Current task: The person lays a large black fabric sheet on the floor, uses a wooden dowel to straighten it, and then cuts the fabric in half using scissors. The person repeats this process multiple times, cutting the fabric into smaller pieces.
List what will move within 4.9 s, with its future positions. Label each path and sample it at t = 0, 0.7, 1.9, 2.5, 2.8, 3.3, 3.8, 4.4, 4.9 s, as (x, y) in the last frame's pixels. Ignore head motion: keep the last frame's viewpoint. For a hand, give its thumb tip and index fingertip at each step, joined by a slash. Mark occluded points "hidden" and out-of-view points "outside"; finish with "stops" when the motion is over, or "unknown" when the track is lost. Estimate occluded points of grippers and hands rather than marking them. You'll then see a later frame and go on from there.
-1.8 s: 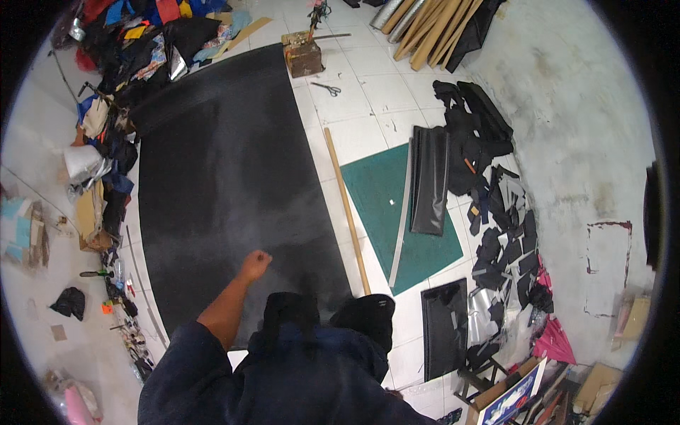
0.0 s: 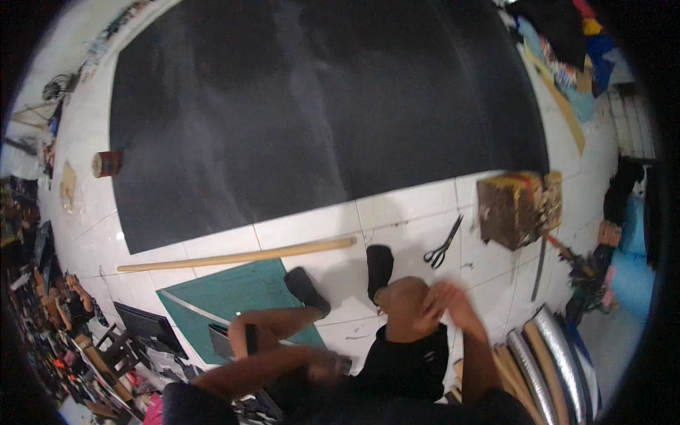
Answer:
large black fabric sheet: (319, 106) (319, 106) (355, 149) (350, 145) (351, 143) (352, 135) (349, 111) (348, 117) (353, 102)
black scissors: (443, 245) (450, 250) (367, 224) (364, 218) (361, 203) (359, 185) (355, 166) (349, 140) (342, 103)
left hand: (333, 342)/(334, 328) (351, 203)/(354, 194) (356, 200)/(356, 197) (354, 201)/(355, 199) (354, 202)/(355, 199) (352, 213)/(355, 199) (352, 220)/(354, 201) stops
right hand: (435, 300)/(429, 304) (434, 261)/(442, 262) (362, 239)/(366, 244) (359, 232)/(364, 238) (358, 220)/(364, 228) (355, 199)/(361, 209) (350, 179)/(355, 190) (345, 151)/(352, 165) (335, 113)/(344, 127)

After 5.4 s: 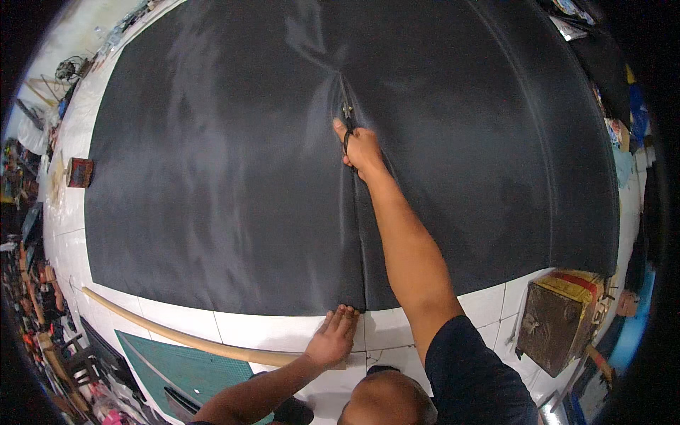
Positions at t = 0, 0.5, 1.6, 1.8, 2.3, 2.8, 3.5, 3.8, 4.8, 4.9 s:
large black fabric sheet: (377, 138) (442, 98) stops
black scissors: (347, 112) (347, 72) outside outside outside outside outside outside (438, 104) (431, 91)
left hand: (349, 336)/(355, 313) (352, 221)/(340, 199) (346, 177)/(324, 149) (346, 183)/(323, 153) (309, 29)/(294, 21) (313, 30)/(299, 19) (314, 38)/(300, 27) (315, 40)/(301, 30) (318, 26)/(302, 16) (315, 22)/(298, 14)
right hand: (335, 118)/(343, 145) (337, 90)/(346, 113) (327, 50)/(340, 67) (324, 28)/(335, 45) (320, 16)/(330, 32) (320, 9)/(328, 24) outside outside (424, 127)/(448, 122) (421, 119)/(446, 118)

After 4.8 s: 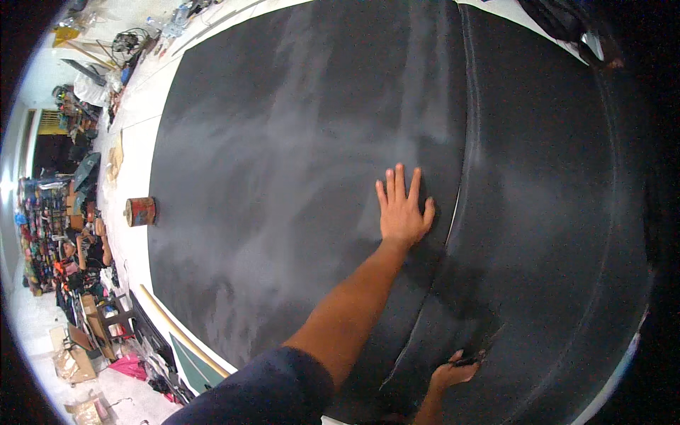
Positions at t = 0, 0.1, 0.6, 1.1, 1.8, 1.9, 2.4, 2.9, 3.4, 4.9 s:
large black fabric sheet: (521, 223) (521, 223) (521, 223) (521, 223) (501, 390) (506, 386) (564, 403) hidden hidden hidden
black scissors: (478, 354) (481, 345) (472, 410) outside outside stops
left hand: (428, 200)/(412, 169) (425, 193)/(408, 163) (326, 388)/(329, 380) (286, 423)/(281, 412) outside outside outside unknown
right hand: (461, 351)/(481, 354) (463, 344)/(484, 348) (462, 388)/(472, 385) outside (377, 410)/(389, 404) (385, 410)/(396, 404) outside unknown

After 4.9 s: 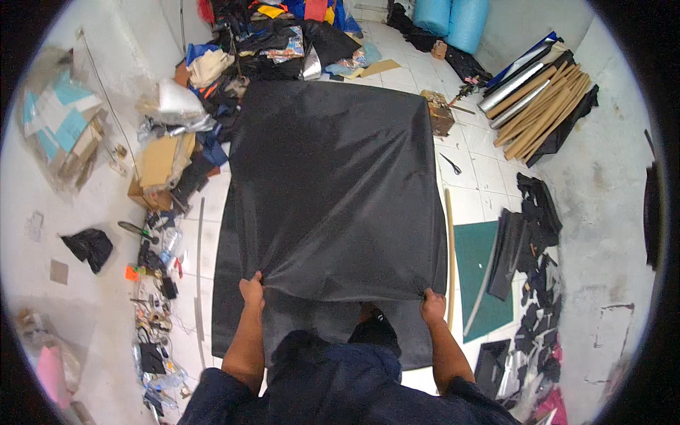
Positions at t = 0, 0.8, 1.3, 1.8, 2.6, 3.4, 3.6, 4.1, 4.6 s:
large black fabric sheet: (335, 186) (369, 365) (376, 357) (351, 349) (325, 303) (340, 306) (347, 303) (363, 328) (350, 294)
rusty red tin can: (356, 370) (356, 370) (356, 370) (356, 370) (356, 370) (343, 393) (344, 399) stops
left hand: (259, 272)/(257, 278) (267, 391)/(266, 390) (279, 392)/(282, 389) (292, 358)/(297, 360) (267, 346)/(268, 344) (264, 346)/(264, 348) (265, 345)/(264, 347) (263, 352)/(261, 354) (260, 356)/(258, 357)
right hand: (426, 299)/(427, 295) (428, 399)/(431, 395) (419, 398)/(423, 392) (406, 362)/(408, 356) (383, 365)/(389, 359) (344, 395)/(347, 391) (342, 406)/(344, 399) (387, 361)/(391, 359) (440, 366)/(443, 365)

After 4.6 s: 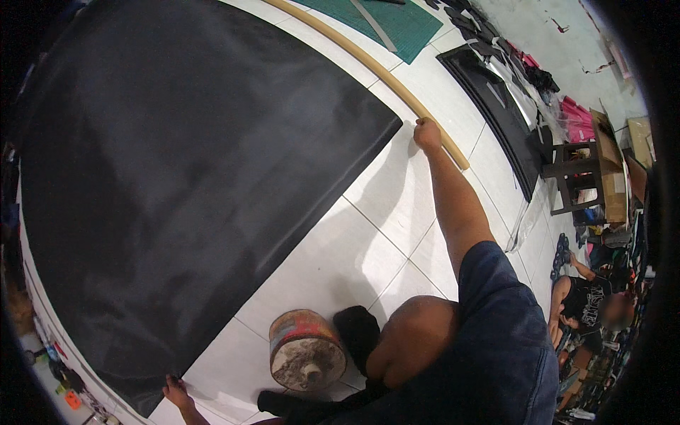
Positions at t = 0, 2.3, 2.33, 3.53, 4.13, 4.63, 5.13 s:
large black fabric sheet: (186, 175) (196, 182) (192, 183) (163, 249) (167, 244) (126, 139) (126, 139)
rusty red tin can: (306, 351) (306, 351) (306, 351) (306, 351) (305, 349) (234, 295) (219, 288)
left hand: (165, 375)/(168, 379) (169, 380)/(168, 378) (167, 382)/(166, 379) (169, 384)/(175, 390) (164, 381)/(154, 382) (172, 371)/(153, 379) (179, 378)/(150, 374)
right hand: (413, 124)/(415, 121) (391, 114)/(393, 112) (388, 114)/(391, 112) (393, 102)/(399, 96) (332, 365)/(320, 356) (239, 309)/(241, 292) (220, 306)/(223, 284)

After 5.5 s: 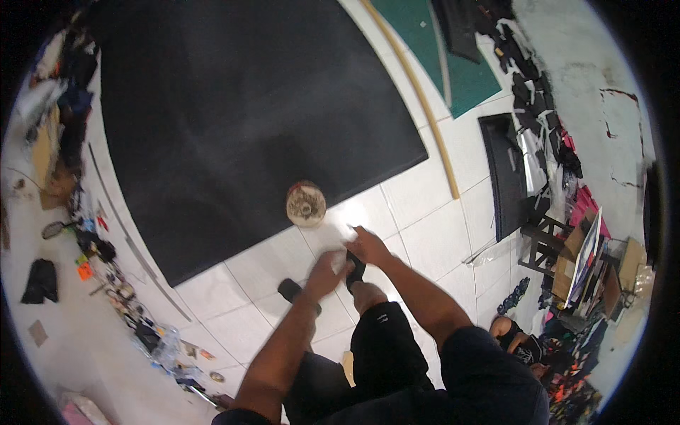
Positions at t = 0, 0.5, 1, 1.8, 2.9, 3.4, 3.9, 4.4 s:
large black fabric sheet: (250, 117) (250, 117) (250, 117) (250, 117) (250, 117) (250, 117) (250, 117) outside
left hand: (343, 266)/(332, 252) (209, 273)/(199, 271) (397, 90)/(371, 95) outside outside outside outside outside
right hand: (346, 246)/(350, 228) (455, 319)/(452, 326) (524, 118)/(519, 121) outside outside outside outside outside

